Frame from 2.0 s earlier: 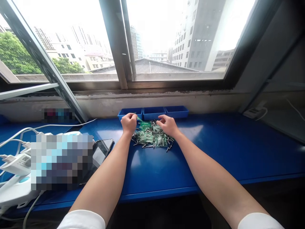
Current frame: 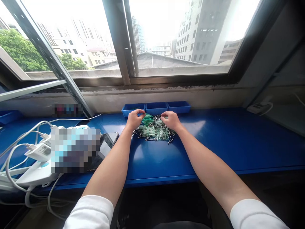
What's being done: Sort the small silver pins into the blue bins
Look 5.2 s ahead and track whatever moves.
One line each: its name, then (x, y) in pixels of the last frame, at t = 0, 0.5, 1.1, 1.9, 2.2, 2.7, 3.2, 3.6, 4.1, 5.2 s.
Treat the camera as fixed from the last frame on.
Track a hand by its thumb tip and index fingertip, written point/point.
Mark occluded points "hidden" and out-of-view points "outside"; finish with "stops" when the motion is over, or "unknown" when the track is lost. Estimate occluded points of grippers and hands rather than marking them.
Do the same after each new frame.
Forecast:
small green plastic bag: (148, 119) (156, 114) (156, 112) hidden hidden hidden hidden hidden hidden hidden
small green plastic bag: hidden hidden hidden (146, 120) (149, 119) (147, 115) (157, 116) (136, 103) hidden hidden
small green plastic bag: hidden hidden hidden hidden hidden hidden hidden (147, 121) (148, 121) (156, 118)
left hand: (146, 115)/(146, 114) (156, 116)/(154, 112) (153, 114)/(151, 111) (142, 113)/(140, 110) (147, 119)/(147, 116) (144, 112)/(145, 113) (154, 117)/(154, 113) (140, 108)/(132, 101) (144, 119)/(147, 114) (155, 116)/(153, 113)

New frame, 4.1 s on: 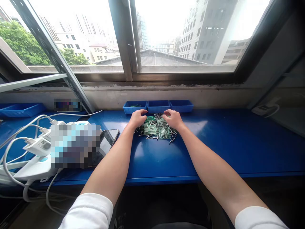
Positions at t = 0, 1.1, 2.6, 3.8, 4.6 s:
small green plastic bag: (149, 119) (158, 116) hidden hidden hidden
pale green plastic bag: hidden hidden hidden (150, 121) (154, 113)
left hand: (146, 117)/(148, 112) (156, 114)/(155, 111) (144, 109)/(142, 106) (149, 121)/(144, 118) (152, 111)/(151, 111)

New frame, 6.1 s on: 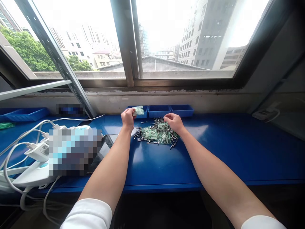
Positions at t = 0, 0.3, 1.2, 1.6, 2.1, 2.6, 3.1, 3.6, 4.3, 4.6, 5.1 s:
pale green plastic bag: hidden hidden (149, 131) (154, 120) (160, 122) (160, 118) (151, 122) hidden hidden hidden hidden
pale green plastic bag: hidden hidden hidden hidden hidden hidden hidden (152, 134) (151, 134) (160, 119) (167, 121)
left hand: (134, 112)/(135, 108) (139, 113)/(138, 105) (150, 128)/(147, 126) (154, 117)/(151, 115) (159, 122)/(157, 121) (160, 120)/(157, 113) (149, 118)/(150, 119) (144, 114)/(142, 107) (142, 120)/(143, 120) (145, 119)/(142, 119) (159, 122)/(155, 122)
right hand: (164, 118)/(164, 119) (164, 119)/(164, 119) (162, 123)/(162, 120) (159, 122)/(160, 119) (162, 121)/(162, 121) (161, 120)/(162, 119) (164, 117)/(163, 117) (164, 120)/(162, 120) (151, 136)/(150, 132) (164, 116)/(165, 124) (172, 116)/(173, 123)

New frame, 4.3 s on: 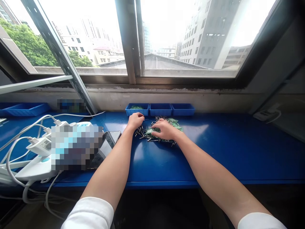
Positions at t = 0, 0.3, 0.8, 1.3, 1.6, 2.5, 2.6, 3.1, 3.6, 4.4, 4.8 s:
pale green plastic bag: (152, 132) (161, 117) (168, 119) (165, 118) (159, 117) (163, 116) (163, 116) (149, 117) (144, 106) hidden hidden
left hand: (143, 118)/(144, 118) (146, 117)/(143, 117) (160, 120)/(156, 120) (159, 118)/(157, 115) (162, 119)/(161, 115) (161, 117)/(160, 114) (161, 117)/(160, 112) (144, 110)/(146, 113) (144, 111)/(140, 103) (154, 119)/(156, 117) (152, 117)/(155, 113)
right hand: (152, 134)/(151, 130) (166, 114)/(167, 122) (173, 114)/(174, 121) (168, 114)/(168, 119) (163, 115)/(162, 121) (164, 115)/(165, 118) (164, 115)/(165, 118) (167, 114)/(168, 118) (167, 115)/(168, 119) (163, 123)/(162, 121) (164, 123)/(164, 122)

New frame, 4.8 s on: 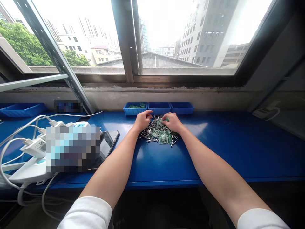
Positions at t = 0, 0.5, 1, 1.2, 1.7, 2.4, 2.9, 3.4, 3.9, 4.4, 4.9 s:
pale green plastic bag: (162, 123) (160, 120) (159, 117) (159, 117) (145, 119) (140, 103) (142, 106) hidden hidden hidden hidden
left hand: (151, 116)/(153, 112) (158, 122)/(159, 119) (159, 120)/(159, 114) (159, 119)/(158, 112) (144, 114)/(145, 114) (138, 106)/(134, 104) (140, 109)/(137, 107) (142, 110)/(140, 108) (131, 107)/(128, 109) (128, 111)/(125, 109) (134, 110)/(135, 107)
right hand: (163, 122)/(163, 121) (160, 118)/(162, 119) (160, 117)/(160, 116) (160, 118)/(159, 116) (164, 114)/(164, 115) (165, 115)/(164, 117) (165, 115)/(164, 117) (164, 115)/(164, 117) (164, 115)/(164, 118) (165, 115)/(165, 117) (166, 114)/(165, 117)

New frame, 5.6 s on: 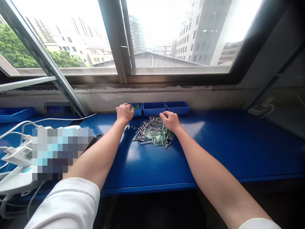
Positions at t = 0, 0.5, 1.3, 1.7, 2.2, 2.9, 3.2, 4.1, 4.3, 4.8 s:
left hand: (132, 108)/(133, 107) (137, 112)/(132, 108) (149, 122)/(147, 119) (151, 124)/(150, 123) (151, 124)/(150, 124) (150, 119)/(152, 120) (151, 119)/(152, 117) (145, 120)/(147, 118) (146, 120)/(147, 118) (150, 123)/(151, 123)
right hand: (161, 114)/(160, 118) (167, 116)/(165, 117) (161, 120)/(161, 118) (162, 120)/(159, 120) (164, 120)/(163, 121) (155, 118)/(155, 119) (156, 116)/(158, 119) (169, 117)/(173, 107) (176, 114)/(179, 107) (159, 120)/(159, 120)

